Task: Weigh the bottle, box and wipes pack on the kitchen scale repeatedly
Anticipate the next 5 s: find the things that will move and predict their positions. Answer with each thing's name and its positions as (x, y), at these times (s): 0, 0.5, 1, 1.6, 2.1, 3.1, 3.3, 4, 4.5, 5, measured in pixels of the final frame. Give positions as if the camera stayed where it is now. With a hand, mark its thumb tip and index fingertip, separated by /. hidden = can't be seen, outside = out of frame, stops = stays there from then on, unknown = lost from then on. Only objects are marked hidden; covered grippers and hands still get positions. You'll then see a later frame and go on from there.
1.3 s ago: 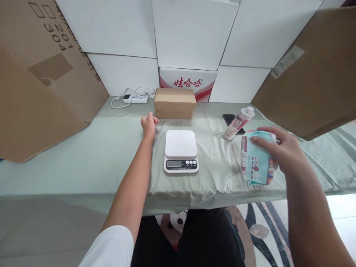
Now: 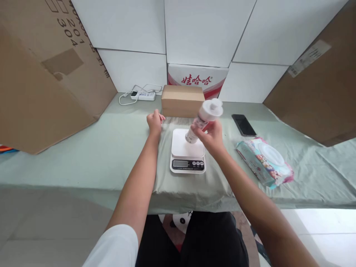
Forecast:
white bottle with pink label: (204, 121) (192, 123) (191, 123) (192, 123) (199, 120) (257, 126) stops
small brown cardboard box: (183, 100) (183, 100) (183, 100) (183, 100) (183, 100) (183, 100) (183, 100) (181, 101) (195, 109) (194, 130)
left hand: (157, 111)/(160, 120) (157, 109)/(160, 119) (158, 109)/(160, 120) (158, 111)/(160, 120) (158, 110)/(160, 120) (162, 112)/(164, 122) (161, 112)/(164, 121) (169, 114)/(161, 101) (167, 126)/(160, 115) (163, 154)/(159, 139)
right hand: (194, 124)/(201, 122) (179, 131)/(187, 126) (181, 135)/(185, 124) (184, 137)/(190, 120) (189, 131)/(198, 124) (247, 131)/(251, 127) (255, 124)/(268, 114) (194, 111)/(199, 102) (217, 139)/(227, 118) (216, 157)/(228, 139)

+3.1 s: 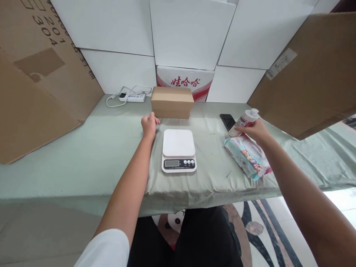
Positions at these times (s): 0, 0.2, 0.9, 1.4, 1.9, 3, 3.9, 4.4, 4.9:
small brown cardboard box: (172, 102) (172, 102) (172, 102) (184, 110) (185, 130) (184, 131) (185, 130) (172, 102) (162, 103)
left hand: (153, 113)/(156, 123) (152, 113)/(156, 122) (160, 114)/(151, 102) (158, 127)/(150, 116) (155, 154)/(150, 140) (150, 150)/(140, 140) (152, 152)/(150, 139) (152, 121)/(151, 106) (148, 123)/(142, 109)
right hand: (234, 128)/(238, 125) (241, 122)/(251, 113) (185, 111)/(189, 102) (206, 137)/(215, 117) (206, 154)/(217, 137) (215, 150)/(223, 140) (207, 151)/(216, 135) (188, 113)/(194, 98) (180, 114)/(182, 103)

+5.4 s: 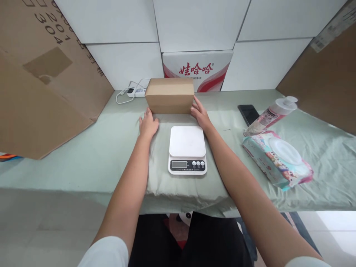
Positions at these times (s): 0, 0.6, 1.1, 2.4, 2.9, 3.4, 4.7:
left hand: (157, 120)/(150, 106) (157, 120)/(150, 106) (157, 120)/(149, 107) (158, 120)/(150, 106) (158, 119)/(147, 106) (159, 119)/(153, 107) (159, 118)/(157, 108)
right hand: (190, 108)/(191, 96) (190, 108)/(192, 96) (190, 108)/(191, 95) (189, 107)/(191, 94) (187, 105)/(189, 95) (195, 95)/(195, 88) (288, 165)/(285, 159)

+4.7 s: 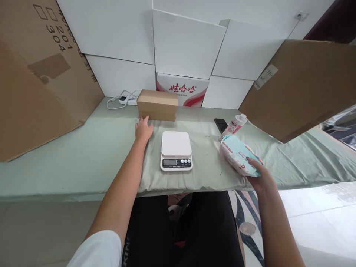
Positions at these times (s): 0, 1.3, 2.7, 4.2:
colorful wet wipes pack: (240, 156) (176, 137) (177, 139) (235, 153)
left hand: (151, 124)/(149, 116) (168, 148)/(162, 123) (168, 149)/(160, 125) (231, 166)/(226, 154)
right hand: (245, 157)/(244, 155) (185, 148)/(183, 125) (184, 154)/(185, 125) (229, 158)/(250, 154)

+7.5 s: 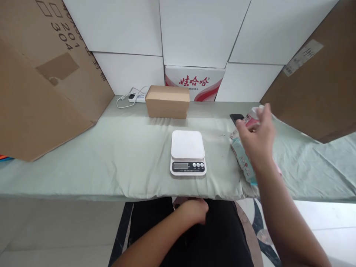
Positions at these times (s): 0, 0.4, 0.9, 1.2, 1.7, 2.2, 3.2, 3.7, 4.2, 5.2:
colorful wet wipes pack: (246, 159) (246, 159) (246, 159) (246, 159) (246, 159) (246, 159) (246, 159) (246, 159) (246, 159) (254, 157)
small brown cardboard box: (167, 102) (167, 102) (173, 100) (194, 106) (195, 133) (196, 134) (196, 127) (181, 101) stops

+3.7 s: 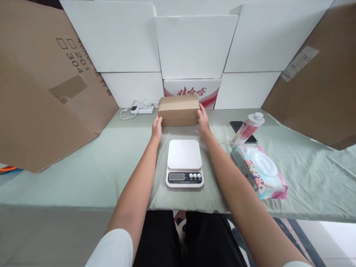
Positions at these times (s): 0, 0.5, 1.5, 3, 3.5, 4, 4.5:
colorful wet wipes pack: (260, 171) (260, 171) (255, 166) (182, 150) (246, 172) (261, 170) (261, 170)
white bottle with pink label: (247, 130) (247, 130) (247, 130) (247, 130) (247, 130) (247, 130) (217, 119)
right hand: (198, 108)/(198, 103) (197, 106)/(202, 100) (252, 172)/(272, 166) (175, 159)/(166, 135) (236, 161)/(228, 137) (246, 148)/(260, 133) (207, 121)/(216, 113)

